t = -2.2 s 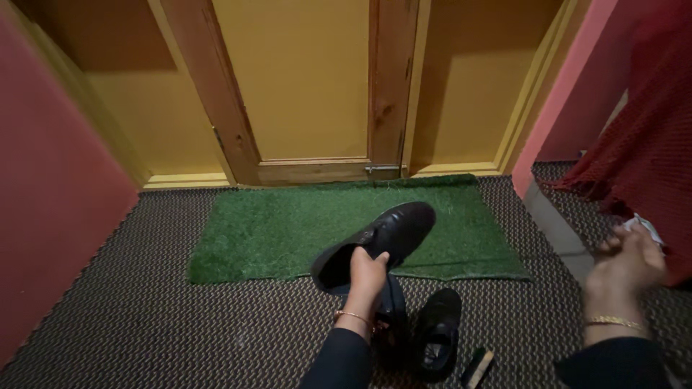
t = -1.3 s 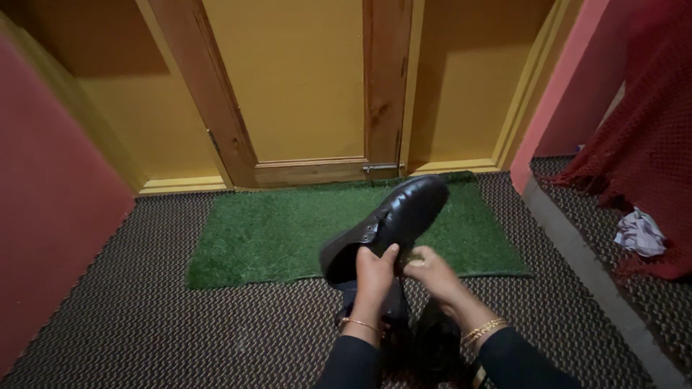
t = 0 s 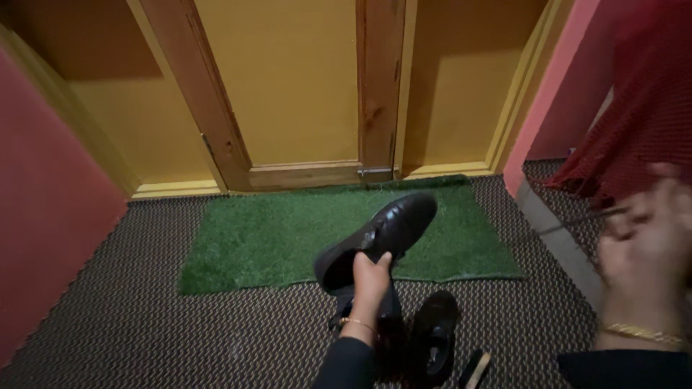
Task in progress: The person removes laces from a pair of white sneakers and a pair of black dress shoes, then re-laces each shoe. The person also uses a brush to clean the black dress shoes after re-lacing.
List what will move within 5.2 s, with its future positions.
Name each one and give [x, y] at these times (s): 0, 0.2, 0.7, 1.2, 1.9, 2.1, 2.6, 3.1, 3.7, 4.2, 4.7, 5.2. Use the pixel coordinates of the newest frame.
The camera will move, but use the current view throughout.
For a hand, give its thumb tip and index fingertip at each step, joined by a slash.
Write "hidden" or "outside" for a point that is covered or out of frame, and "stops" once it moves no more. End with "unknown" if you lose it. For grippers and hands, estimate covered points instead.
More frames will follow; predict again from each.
black leather dress shoe: [377, 241] [387, 235] [415, 219] [419, 221] [421, 225] [422, 227] [432, 231] [429, 237] [375, 232] [386, 227] stops
black shoelace: [492, 241] [427, 285] [418, 233] [422, 226] [426, 221] [427, 222] [425, 235] [423, 240] [461, 221] [403, 254] stops
left hand: [389, 254]/[379, 252] [402, 252]/[394, 250] [414, 258]/[418, 242] [419, 256]/[435, 250] [427, 262]/[434, 253] [433, 262]/[439, 262] [434, 261]/[438, 243] [434, 262]/[441, 261] [378, 250]/[377, 250] [370, 240]/[379, 230] [376, 241]/[384, 235] [372, 243]/[380, 238]
right hand: [662, 188]/[648, 176] [484, 209]/[473, 210] [417, 244]/[417, 239] [421, 245]/[422, 236] [428, 239]/[426, 232] [433, 237]/[433, 230] [426, 238]/[420, 224] [421, 232]/[422, 227] [617, 203]/[601, 199] [440, 252]/[439, 250] [418, 241]/[421, 247] [412, 262]/[413, 266]

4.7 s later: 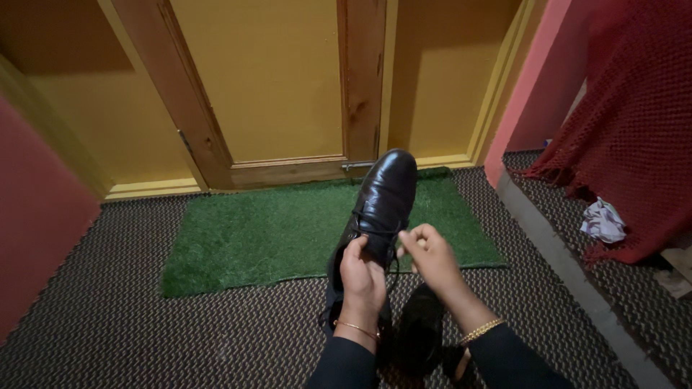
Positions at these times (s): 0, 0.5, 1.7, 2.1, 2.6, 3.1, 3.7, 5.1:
black leather dress shoe: [375, 220] [373, 224] [364, 223] [376, 215] [361, 223] [382, 233] [388, 249] [395, 250]
black shoelace: [389, 240] [388, 244] [375, 239] [393, 245] [422, 227] [394, 257] [386, 256] [387, 264]
left hand: [360, 236]/[368, 230] [356, 239]/[364, 233] [357, 240]/[363, 239] [354, 236]/[364, 227] [341, 230]/[353, 218] [362, 232]/[378, 229] [371, 238]/[386, 242] [381, 249]/[387, 252]
right hand: [402, 235]/[405, 241] [397, 256]/[398, 260] [387, 252]/[386, 246] [420, 253]/[414, 258] [543, 208]/[546, 233] [426, 229]/[419, 230] [395, 260]/[396, 257] [404, 288]/[398, 284]

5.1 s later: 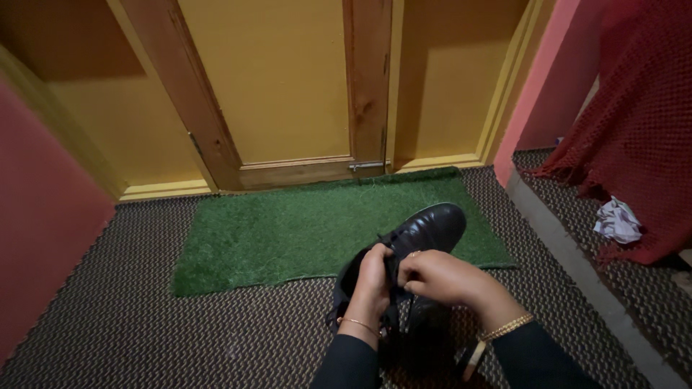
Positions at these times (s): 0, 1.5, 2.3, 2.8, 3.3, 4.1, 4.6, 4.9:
black leather dress shoe: [402, 251] [347, 243] [362, 226] [369, 225] [348, 228] [361, 226] [388, 227] [402, 226]
black shoelace: [394, 265] [391, 270] [377, 261] [387, 263] [394, 252] [423, 250] [417, 274] [402, 235]
left hand: [388, 249]/[394, 252] [331, 243]/[341, 232] [346, 229]/[355, 223] [353, 230]/[360, 224] [343, 231]/[341, 225] [352, 244]/[355, 244] [368, 245]/[382, 239] [375, 243]/[389, 236]
right hand: [411, 289]/[406, 284] [475, 289]/[483, 294] [416, 264]/[417, 263] [398, 276]/[399, 283] [464, 234]/[456, 251] [560, 204]/[550, 192] [475, 209]/[470, 204] [407, 246]/[408, 241]

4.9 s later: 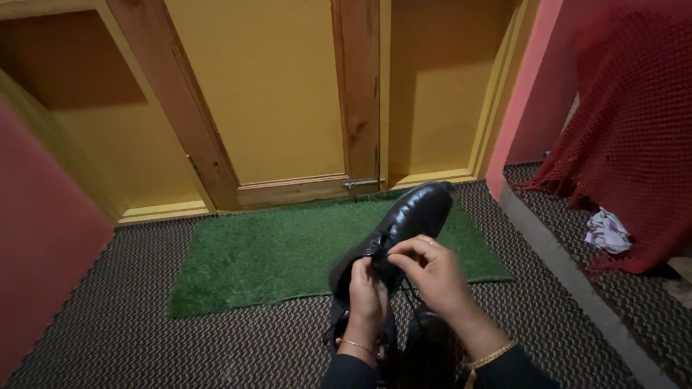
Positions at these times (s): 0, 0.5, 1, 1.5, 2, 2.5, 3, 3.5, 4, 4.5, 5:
black leather dress shoe: [391, 240] [394, 242] [397, 242] [396, 243] [395, 249] [396, 250] [396, 248] [421, 259] [420, 268] [427, 268] [418, 263]
black shoelace: [389, 249] [388, 244] [391, 247] [392, 246] [399, 249] [401, 249] [402, 246] [418, 260] [433, 295] [436, 303] [421, 248]
left hand: [365, 258]/[379, 251] [374, 257]/[395, 249] [380, 259]/[404, 249] [384, 261]/[407, 253] [402, 265]/[414, 257] [413, 268]/[419, 254] [415, 266]/[416, 255] [415, 269]/[419, 265] [415, 266]/[417, 271] [415, 264]/[418, 255] [402, 260]/[412, 262]
right hand: [394, 259]/[395, 254] [390, 262]/[390, 256] [394, 260]/[400, 247] [395, 258]/[400, 249] [397, 259]/[395, 245] [400, 270]/[395, 251] [399, 263]/[396, 250] [413, 261]/[408, 250] [415, 256]/[412, 250] [404, 257]/[405, 252] [443, 224]/[440, 220]

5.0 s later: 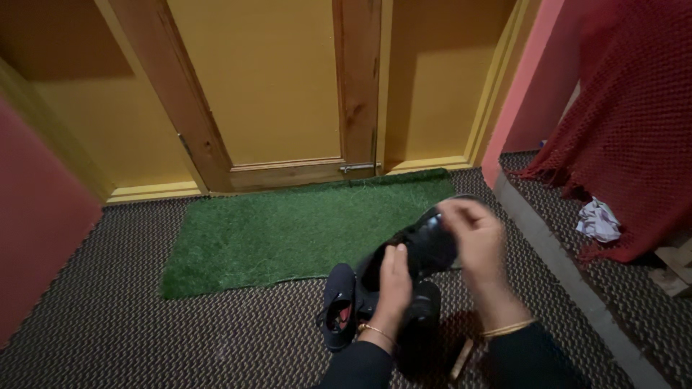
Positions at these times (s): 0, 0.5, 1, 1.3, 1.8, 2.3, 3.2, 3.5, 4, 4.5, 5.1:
black leather dress shoe: [416, 249] [373, 239] [379, 224] [367, 224] [381, 222] [383, 225] [366, 238] [363, 237] [381, 240] [416, 296] [430, 314]
black shoelace: [422, 233] [428, 217] [386, 248] [383, 243] [393, 233] [401, 235] [371, 247] [372, 249] [383, 237] [418, 258] [431, 302]
left hand: [401, 245]/[411, 248] [372, 240]/[380, 239] [356, 235]/[370, 225] [349, 235]/[357, 230] [373, 240]/[377, 239] [372, 242]/[376, 245] [347, 240]/[359, 243] [352, 241]/[358, 249] [369, 244]/[361, 228] [412, 273]/[410, 266] [417, 310]/[408, 303]
right hand: [445, 209]/[441, 206] [527, 195]/[523, 194] [402, 264]/[407, 261] [409, 260]/[410, 271] [407, 235]/[406, 218] [419, 228]/[421, 223] [381, 264]/[387, 266] [389, 254]/[391, 267] [406, 226]/[412, 245] [434, 219]/[428, 236] [437, 261]/[438, 280]

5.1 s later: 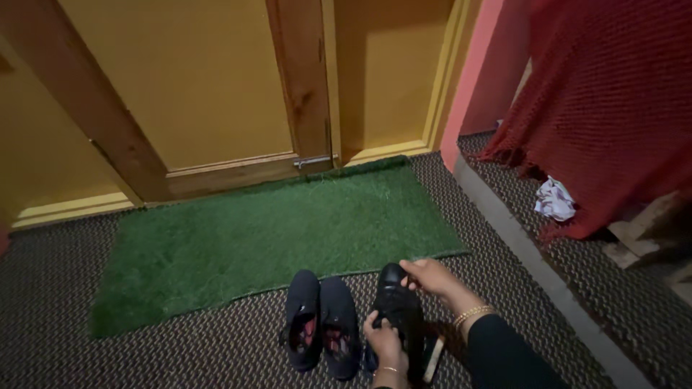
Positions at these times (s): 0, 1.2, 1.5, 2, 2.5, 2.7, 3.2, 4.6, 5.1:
black shoelace: [398, 305] [400, 297] [403, 277] [391, 296] [387, 287] [390, 287] [391, 301] [394, 311] [391, 292]
left hand: [385, 314]/[375, 308] [408, 311]/[413, 314] [405, 306]/[412, 316] [391, 291]/[399, 295] [381, 278]/[388, 274] [381, 278]/[386, 280] [391, 294]/[393, 295] [362, 302]/[360, 302] [368, 284]/[372, 278]
right hand: [401, 262]/[404, 283] [392, 259]/[396, 278] [411, 248]/[406, 256] [395, 305]/[390, 303] [388, 306]/[384, 309] [389, 292]/[393, 309] [392, 309]/[388, 306] [407, 291]/[409, 306] [391, 315]/[395, 318]

